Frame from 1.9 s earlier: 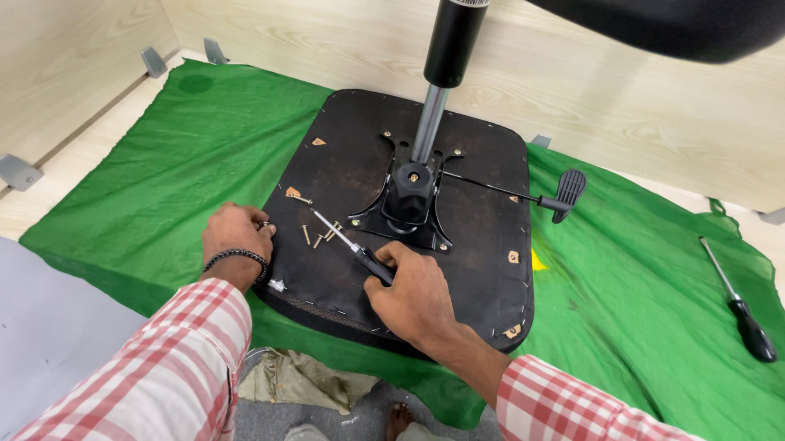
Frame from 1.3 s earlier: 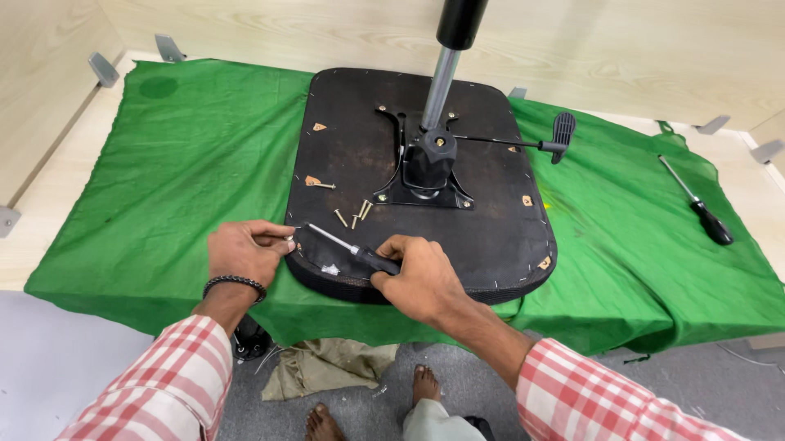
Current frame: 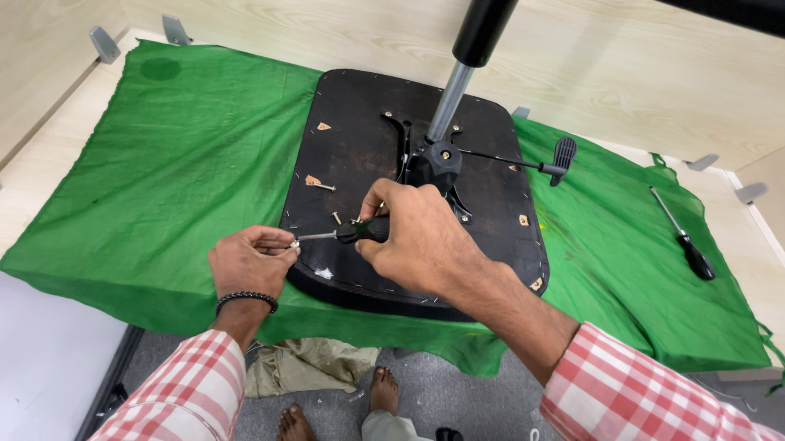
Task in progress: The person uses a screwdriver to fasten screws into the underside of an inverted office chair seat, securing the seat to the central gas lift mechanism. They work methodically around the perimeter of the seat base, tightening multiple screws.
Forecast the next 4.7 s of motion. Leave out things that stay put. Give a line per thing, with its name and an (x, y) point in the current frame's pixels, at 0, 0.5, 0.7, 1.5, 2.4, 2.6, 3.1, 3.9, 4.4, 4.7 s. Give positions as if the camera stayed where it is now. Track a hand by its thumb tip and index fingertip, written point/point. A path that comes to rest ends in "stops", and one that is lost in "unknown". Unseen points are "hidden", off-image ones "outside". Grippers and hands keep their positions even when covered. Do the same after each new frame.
black-handled screwdriver: (352, 232) (351, 228) (350, 217) (345, 213) (341, 215) (340, 216) (325, 207) (295, 180) (274, 193) (285, 188)
brass screw: (293, 244) (297, 248) (296, 248) (296, 244) (301, 251) (302, 253) (306, 255) (303, 256) hidden hidden
left hand: (296, 248)/(290, 238) (299, 256)/(298, 240) (299, 256)/(300, 240) (304, 250)/(296, 234) (303, 256)/(305, 242) (305, 259)/(307, 243) (305, 259)/(309, 245) (311, 261)/(307, 245) (298, 254)/(304, 246) (315, 259)/(305, 250)
right hand: (366, 245)/(376, 221) (363, 239)/(362, 210) (372, 228)/(370, 203) (361, 224)/(356, 200) (370, 224)/(352, 205) (370, 225)/(347, 205) (332, 216)/(332, 197) (267, 188)/(302, 168) (271, 215)/(254, 178) (253, 200)/(276, 170)

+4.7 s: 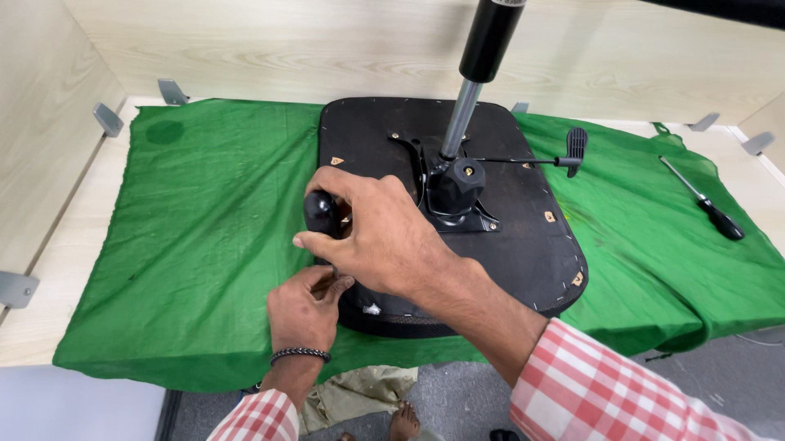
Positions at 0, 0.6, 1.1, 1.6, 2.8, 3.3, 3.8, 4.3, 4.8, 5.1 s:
black-handled screwdriver: (325, 223) (338, 220) (339, 218) (343, 226) (342, 224) (325, 232) (317, 215) (333, 218) (330, 222) (320, 223)
left hand: (351, 282)/(339, 274) (338, 280)/(339, 273) (334, 275)/(338, 272) (349, 271)/(347, 259) (343, 282)/(339, 270) (337, 283)/(340, 271) (334, 274)/(338, 265) (338, 272)/(339, 262) (337, 275)/(340, 268) (333, 276)/(340, 272)
right hand: (298, 240)/(314, 207) (334, 240)/(294, 196) (321, 236)/(322, 191) (326, 240)/(333, 194) (313, 233)/(313, 194) (306, 247)/(287, 204) (329, 235)/(288, 172) (315, 237)/(327, 188) (303, 234)/(331, 197) (321, 249)/(284, 190)

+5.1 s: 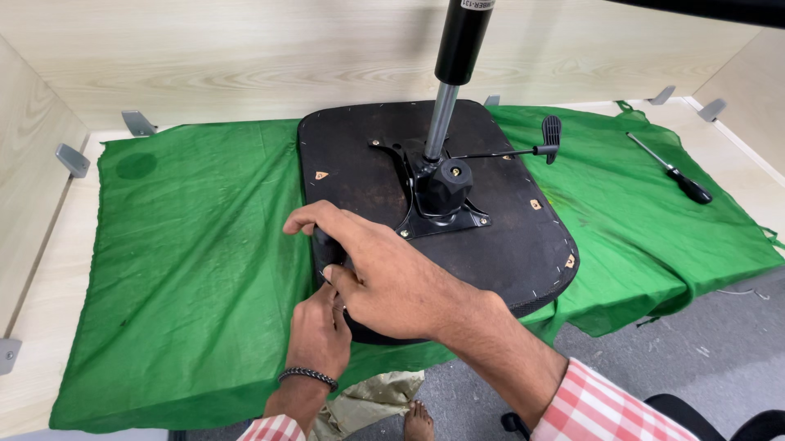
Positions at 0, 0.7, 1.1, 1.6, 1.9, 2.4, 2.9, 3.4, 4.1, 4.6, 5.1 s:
black-handled screwdriver: (330, 254) (344, 247) (340, 249) (332, 243) (342, 245) (337, 245) (334, 245) (337, 242) (344, 247) (332, 255) (324, 257)
left hand: (339, 295)/(345, 290) (352, 288)/(350, 285) (345, 287)/(347, 288) (347, 288)/(352, 283) (355, 287)/(349, 291) (350, 286)/(350, 282) (347, 285)/(347, 286) (344, 281)/(352, 272) (357, 280)/(349, 288) (346, 284)/(348, 280) (340, 283)/(344, 284)
right hand: (335, 279)/(291, 226) (316, 264)/(304, 216) (334, 266)/(297, 219) (316, 260)/(289, 202) (325, 264)/(328, 227) (315, 264)/(302, 220) (321, 260)/(290, 208) (333, 254)/(305, 208) (322, 259)/(307, 216) (321, 275)/(293, 229) (320, 278)/(286, 226)

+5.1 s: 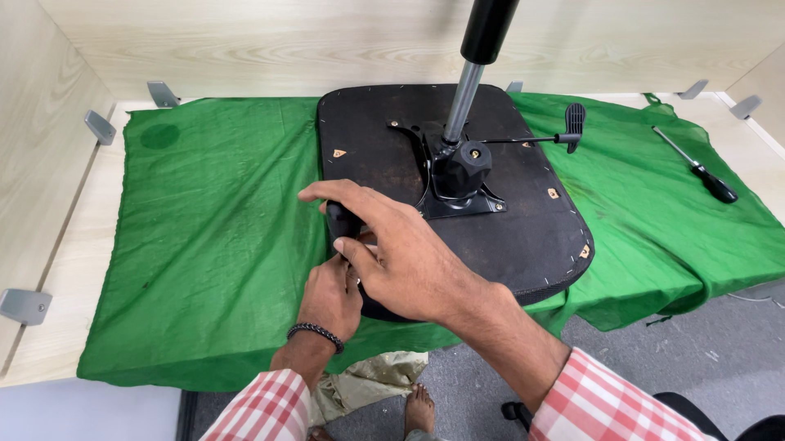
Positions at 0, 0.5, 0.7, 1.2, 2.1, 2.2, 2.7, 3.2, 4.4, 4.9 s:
left hand: (355, 262)/(358, 263) (355, 267)/(361, 258) (358, 264)/(361, 262) (358, 263)/(361, 262) (352, 269)/(351, 278) (349, 273)/(351, 274) (356, 270)/(359, 254) (352, 268)/(361, 261) (351, 264)/(351, 275) (354, 267)/(356, 265)
right hand: (339, 250)/(307, 196) (347, 247)/(326, 194) (338, 243)/(329, 190) (331, 244)/(320, 200) (323, 256)/(297, 207) (339, 258)/(304, 227) (338, 240)/(319, 195) (333, 244)/(330, 201) (329, 240)/(334, 189) (332, 235)/(351, 202)

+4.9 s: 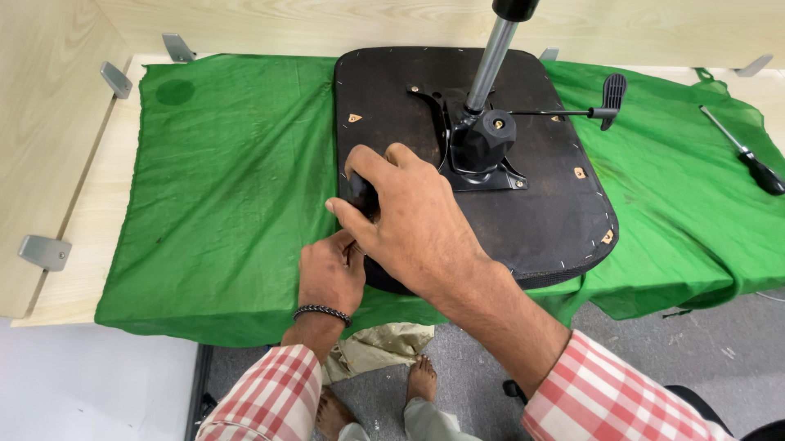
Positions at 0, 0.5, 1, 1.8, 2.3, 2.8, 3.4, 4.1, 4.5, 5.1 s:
black-handled screwdriver: (362, 201) (354, 203) (358, 206) (372, 217) (380, 223) hidden hidden (447, 182) (462, 167) (433, 169)
brass screw: hidden hidden hidden hidden (368, 186) (368, 186) (368, 186) (368, 186) (360, 179) (350, 169)
left hand: (360, 242)/(362, 240) (365, 242)/(362, 245) (362, 241)/(367, 239) (371, 246)/(367, 248) (373, 250)/(366, 247) (370, 252)/(369, 250) (366, 251)/(368, 243) (367, 213)/(363, 195) (362, 193)/(365, 180) (352, 169)/(347, 160)
right hand: (337, 207)/(358, 173) (348, 220)/(343, 181) (332, 219)/(334, 170) (357, 237)/(377, 203) (372, 236)/(407, 210) (375, 241)/(386, 231) (372, 233)/(388, 223) (453, 175)/(465, 183) (467, 162)/(478, 167) (438, 166)/(452, 166)

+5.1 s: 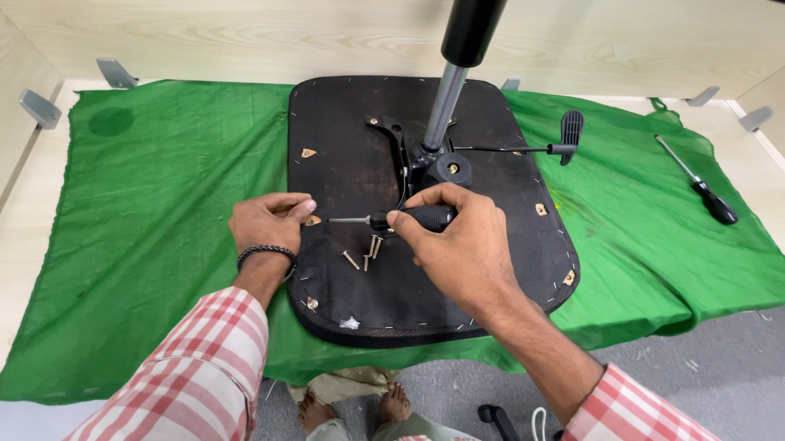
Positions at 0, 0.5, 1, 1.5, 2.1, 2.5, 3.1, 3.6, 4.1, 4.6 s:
black-handled screwdriver: (389, 220) (361, 217) (361, 213) (359, 189) (340, 167) (325, 157) (298, 141) (305, 128) (302, 132) (296, 134)
left hand: (311, 206)/(305, 197) (308, 210)/(306, 204) (311, 211)/(312, 204) (316, 213)/(319, 202) (316, 217)/(317, 205) (324, 211)/(317, 201) (319, 214)/(323, 205) stops
right hand: (394, 218)/(409, 215) (364, 218)/(383, 214) (361, 209)/(385, 201) (356, 196)/(380, 175) (352, 173)/(349, 129) (305, 171)/(329, 138) (288, 156)/(289, 123) (292, 145)/(296, 90) (283, 146)/(293, 98) (303, 153)/(259, 91)

